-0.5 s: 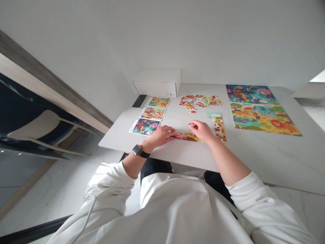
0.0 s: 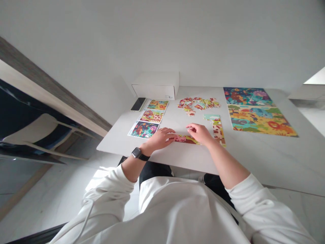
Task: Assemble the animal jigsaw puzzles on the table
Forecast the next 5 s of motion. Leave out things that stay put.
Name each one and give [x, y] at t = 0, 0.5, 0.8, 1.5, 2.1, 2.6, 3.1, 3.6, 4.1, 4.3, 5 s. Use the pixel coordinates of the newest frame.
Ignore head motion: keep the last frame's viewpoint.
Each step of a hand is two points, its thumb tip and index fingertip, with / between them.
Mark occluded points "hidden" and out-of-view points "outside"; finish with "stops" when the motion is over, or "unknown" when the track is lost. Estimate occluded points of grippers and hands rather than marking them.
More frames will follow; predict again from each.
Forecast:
red barn wall puzzle piece: hidden hidden hidden hidden hidden [183, 104] [182, 105] [177, 111] [187, 115] [187, 118] [184, 121]
left hand: [174, 139]/[178, 137] [180, 125]/[180, 127] [181, 120]/[176, 125] [176, 119]/[176, 121] [177, 116]/[176, 122] [177, 116]/[176, 121] [176, 114]/[175, 119] [171, 110]/[171, 109] [173, 110]/[174, 113] [179, 115]/[179, 118] [180, 120]/[180, 118]
right hand: [188, 131]/[185, 129] [189, 130]/[185, 129] [190, 131]/[186, 129] [191, 132]/[187, 131] [195, 114]/[191, 112] [184, 108]/[182, 105] [182, 111]/[182, 107] [180, 113]/[177, 108] [188, 116]/[187, 116] [190, 119]/[189, 119] [188, 125]/[187, 119]

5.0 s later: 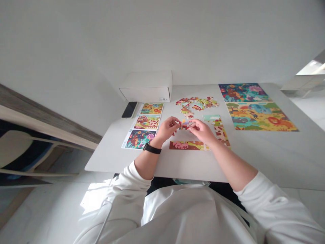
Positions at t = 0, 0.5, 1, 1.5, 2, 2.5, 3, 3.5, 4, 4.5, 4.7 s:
red barn wall puzzle piece: [185, 125] [184, 126] [182, 128] [174, 125] stops
red barn window puzzle piece: hidden hidden hidden hidden hidden hidden [178, 102] [178, 102] [177, 103] [174, 109] [178, 114]
left hand: [180, 125]/[179, 123] [180, 124]/[179, 123] [181, 124]/[178, 123] [169, 125]/[172, 123] [175, 129]/[178, 126] [172, 122]/[173, 123] [166, 114]/[163, 123] [167, 114]/[164, 123] [167, 113]/[165, 124] [166, 113]/[167, 116] [174, 116]/[174, 119]
right hand: [189, 129]/[187, 123] [188, 131]/[184, 123] [188, 132]/[184, 126] [190, 130]/[186, 125] [190, 130]/[186, 126] [190, 130]/[187, 127] [194, 118]/[191, 116] [187, 106]/[185, 105] [177, 107]/[176, 104] [173, 108]/[171, 108] [178, 112]/[175, 112]

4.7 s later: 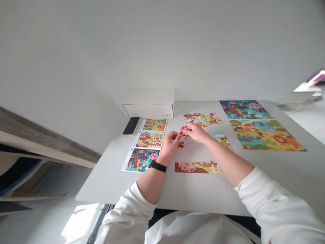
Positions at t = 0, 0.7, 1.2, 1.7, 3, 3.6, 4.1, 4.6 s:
red barn window puzzle piece: [184, 133] [184, 136] [184, 136] [181, 134] [180, 138] stops
left hand: [180, 134]/[179, 137] [182, 136]/[180, 138] [181, 136]/[181, 136] [175, 144]/[175, 134] [178, 146]/[181, 143] [177, 144]/[181, 139] [176, 137]/[174, 141] [177, 133]/[175, 142]
right hand: [183, 130]/[180, 129] [190, 142]/[186, 134] [190, 141]/[186, 137] [186, 137]/[183, 132] [184, 141]/[181, 141] [200, 121]/[197, 119] [216, 118]/[217, 123] [198, 122]/[195, 121]

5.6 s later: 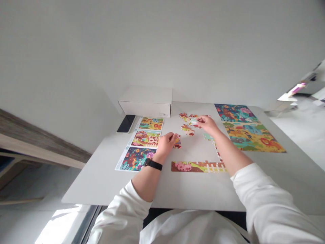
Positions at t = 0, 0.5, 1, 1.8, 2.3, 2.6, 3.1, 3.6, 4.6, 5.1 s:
mint sky and red roof corner puzzle piece: [196, 123] [197, 143] [193, 144] [192, 144] [194, 134] [183, 130] [178, 133] stops
left hand: [176, 134]/[174, 141] [186, 142]/[184, 145] [188, 144]/[184, 147] [188, 144]/[184, 147] [174, 142]/[175, 137] [175, 144]/[177, 139] stops
right hand: [194, 123]/[195, 122] [198, 141]/[196, 139] [197, 142]/[195, 143] [194, 147]/[190, 142] [195, 136]/[193, 133] [184, 132]/[182, 130] [179, 134]/[177, 133] [181, 133]/[176, 134] [190, 127]/[185, 125] [190, 134]/[189, 130]

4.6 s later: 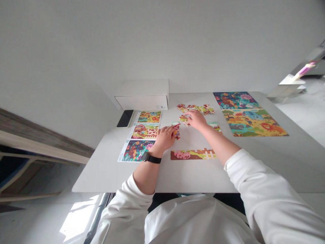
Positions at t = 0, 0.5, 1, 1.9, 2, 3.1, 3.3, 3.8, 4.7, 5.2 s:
red roof peak puzzle piece: [195, 115] [195, 115] [195, 115] [195, 115] [195, 115] [195, 115] [195, 115] [195, 115] [195, 114] [188, 129]
left hand: [174, 135]/[176, 131] [174, 135]/[176, 130] [173, 135]/[177, 130] [173, 135]/[177, 129] [173, 134]/[176, 129] [169, 127]/[171, 127] [165, 124]/[167, 127] [168, 125]/[167, 124] [173, 127]/[172, 122] [184, 130]/[182, 134]
right hand: [188, 118]/[183, 117] [189, 125]/[188, 121] [185, 122]/[181, 118] [187, 119]/[183, 118] [184, 119]/[180, 118] [220, 129]/[216, 128] [218, 128]/[214, 128] [219, 124]/[217, 120] [196, 117]/[194, 109] [194, 133]/[190, 123]

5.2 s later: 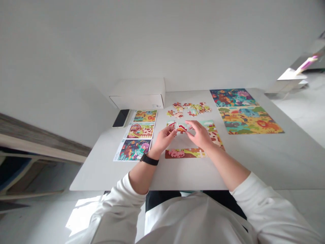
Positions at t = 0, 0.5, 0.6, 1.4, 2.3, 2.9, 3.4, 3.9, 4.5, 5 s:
red roof peak puzzle piece: [181, 129] [182, 128] [182, 128] [186, 123] [178, 123] stops
left hand: [177, 130]/[176, 134] [178, 129]/[176, 135] [178, 129]/[176, 134] [171, 132]/[172, 126] [172, 134]/[173, 127] [172, 133]/[173, 127] [173, 133]/[173, 127] [173, 132]/[174, 126] [170, 129]/[170, 124] [171, 129]/[170, 125]
right hand: [188, 132]/[183, 122] [186, 132]/[180, 122] [186, 132]/[181, 123] [190, 126]/[187, 121] [181, 124]/[177, 123] [181, 126]/[177, 125] [182, 125]/[177, 125] [182, 127]/[177, 125] [195, 119]/[194, 117] [190, 122]/[189, 120]

